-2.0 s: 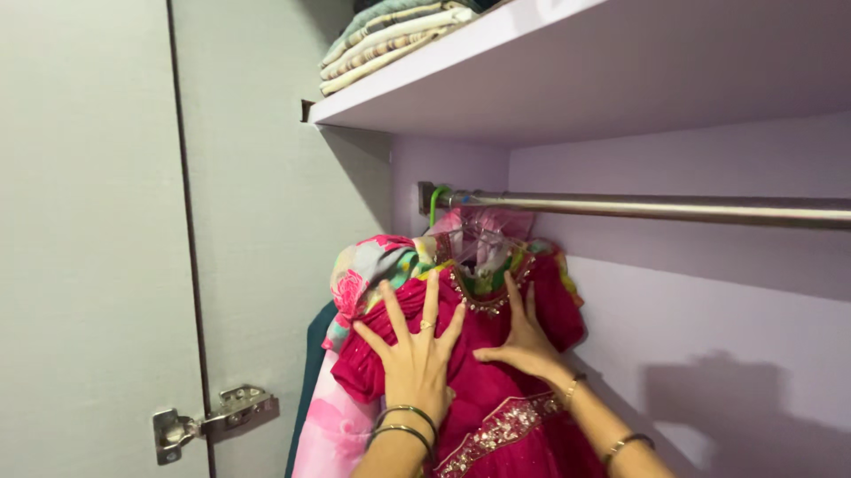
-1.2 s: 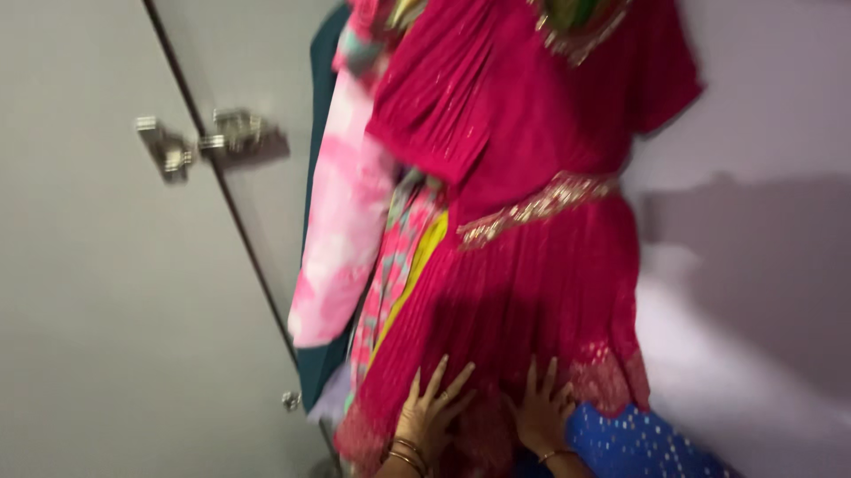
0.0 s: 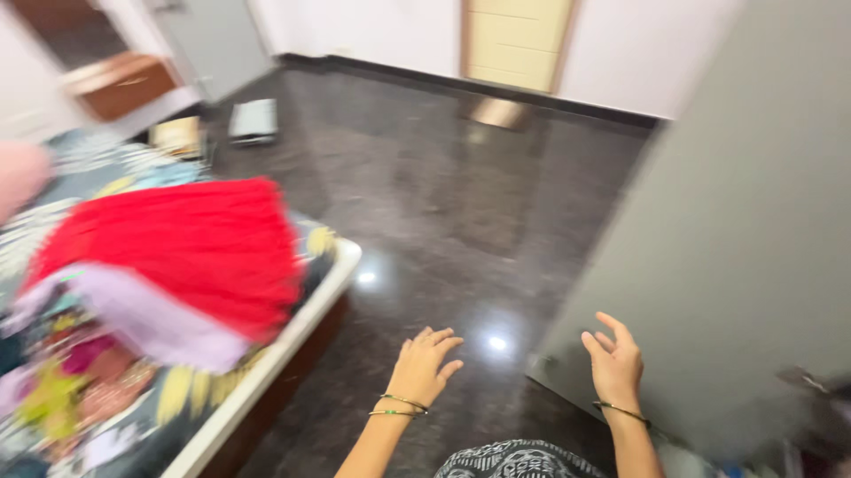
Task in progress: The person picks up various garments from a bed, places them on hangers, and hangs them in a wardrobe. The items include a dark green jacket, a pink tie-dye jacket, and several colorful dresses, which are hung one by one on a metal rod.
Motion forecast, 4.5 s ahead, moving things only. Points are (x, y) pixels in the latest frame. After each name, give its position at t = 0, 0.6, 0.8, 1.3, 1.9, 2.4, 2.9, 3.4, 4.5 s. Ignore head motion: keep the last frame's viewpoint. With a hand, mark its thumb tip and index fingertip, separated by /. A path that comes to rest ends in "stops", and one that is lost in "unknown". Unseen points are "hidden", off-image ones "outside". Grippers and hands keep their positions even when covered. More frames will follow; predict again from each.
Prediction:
red tulle dress on hanger: (186, 252) (186, 252) (186, 252) (186, 252) (181, 244) (119, 214) (251, 219) (454, 326) outside
left hand: (460, 365)/(460, 338) (167, 326)/(165, 314) (84, 315)/(75, 311) (30, 351)/(29, 353) (42, 327)/(54, 347) outside (91, 99)/(78, 108) (342, 153)/(342, 137) unknown
right hand: (586, 336)/(601, 317) (277, 232)/(277, 229) (187, 236)/(187, 232) (116, 263)/(112, 257) (164, 253)/(166, 246) (81, 176)/(74, 146) (201, 108)/(208, 104) (448, 268)/(472, 260) unknown

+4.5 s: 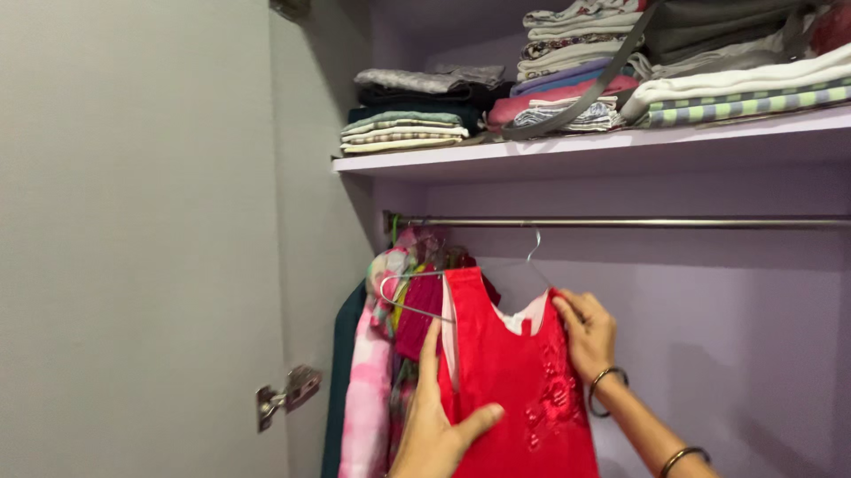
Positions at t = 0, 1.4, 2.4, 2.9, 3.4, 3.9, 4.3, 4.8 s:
red tulle dress on hanger: (516, 412) (460, 365) (421, 386) (441, 412) (450, 428) (434, 440) (423, 462) (417, 452)
left hand: (486, 414)/(434, 326) (469, 343)/(450, 291) (447, 390)/(413, 362) (476, 454)/(467, 434) (448, 470)/(428, 449) outside outside outside
right hand: (560, 302)/(559, 293) (490, 286)/(490, 280) (476, 432)/(461, 413) outside (515, 457)/(529, 441) outside/(506, 474) outside outside

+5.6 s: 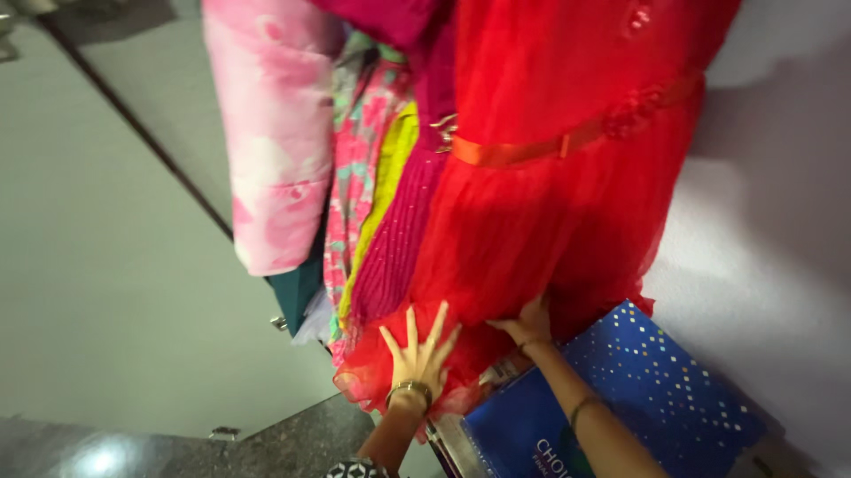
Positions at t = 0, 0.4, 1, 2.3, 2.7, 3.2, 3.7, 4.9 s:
red tulle dress on hanger: (545, 186) (430, 299) hidden hidden hidden hidden hidden hidden
left hand: (445, 375)/(458, 325) (373, 438)/(388, 382) outside outside outside outside unknown
right hand: (489, 321)/(538, 275) (480, 347)/(554, 316) outside outside outside outside unknown

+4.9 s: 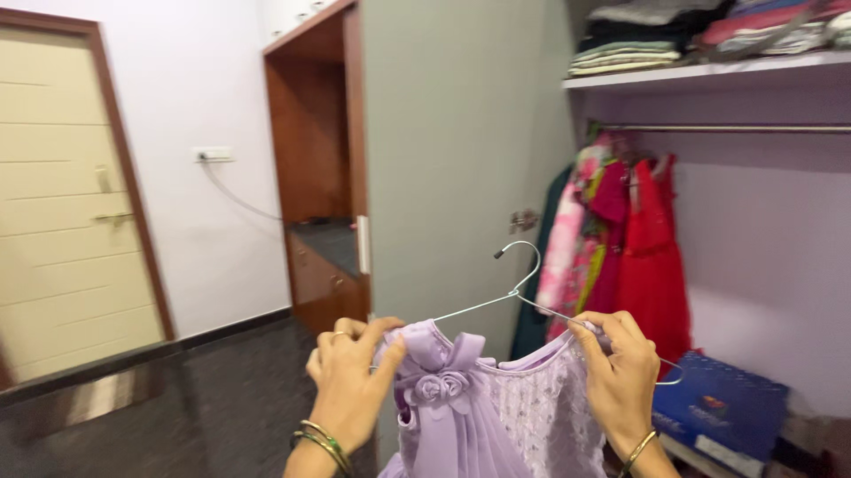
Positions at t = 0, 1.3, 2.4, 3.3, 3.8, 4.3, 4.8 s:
lavender dress on hanger: (499, 432) (694, 236) (658, 219) (659, 211) (630, 216) (632, 218) (628, 228)
left hand: (399, 350)/(398, 331) (692, 189)/(673, 153) (640, 152)/(640, 141) (642, 147)/(643, 138) (640, 158)/(648, 141) (654, 158)/(652, 131) (641, 167)/(639, 152)
right hand: (574, 324)/(579, 318) (759, 177)/(760, 174) (740, 158)/(738, 156) (735, 146)/(735, 142) (683, 139)/(682, 137) (681, 146)/(678, 141) (685, 151)/(684, 142)

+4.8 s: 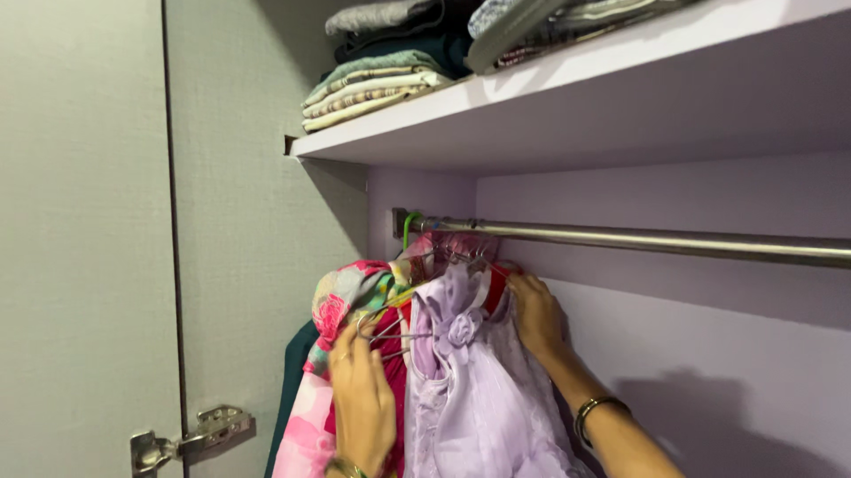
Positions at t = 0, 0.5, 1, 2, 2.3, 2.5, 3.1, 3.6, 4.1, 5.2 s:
lavender dress on hanger: (472, 405) (495, 451) outside outside outside outside outside outside outside outside
left hand: (375, 358)/(370, 324) outside outside outside outside outside outside outside outside unknown
right hand: (512, 291)/(512, 272) outside/(552, 477) outside outside outside outside outside outside outside outside

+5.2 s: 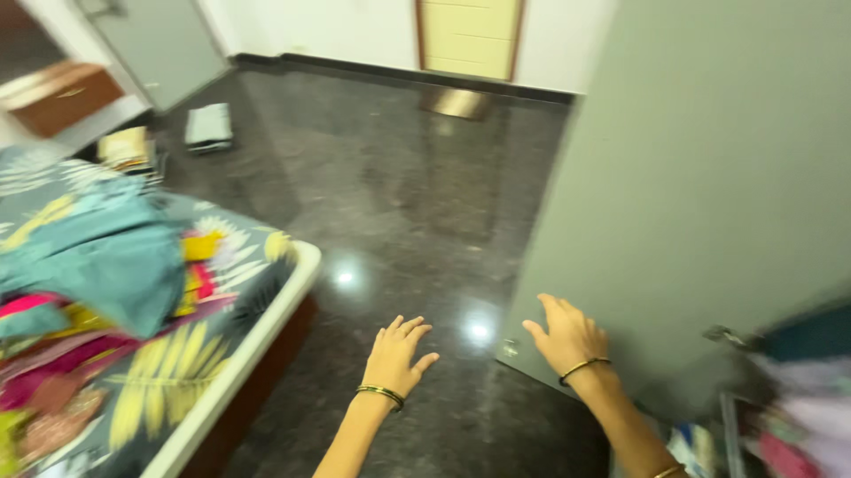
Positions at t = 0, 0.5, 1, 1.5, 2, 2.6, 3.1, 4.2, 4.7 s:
teal satin dress on hanger: (100, 259) (100, 259) (100, 259) (100, 259) (100, 272) (9, 255) (6, 218) (345, 461) hidden
left hand: (436, 358)/(428, 327) (209, 342)/(199, 326) (47, 348)/(33, 342) (22, 395)/(14, 401) (21, 374)/(39, 379) outside outside (292, 257)/(248, 238) unknown
right hand: (526, 325)/(543, 297) (297, 279)/(303, 260) (136, 261)/(130, 246) (62, 260)/(55, 251) (117, 286)/(127, 281) outside outside/(3, 119) outside unknown

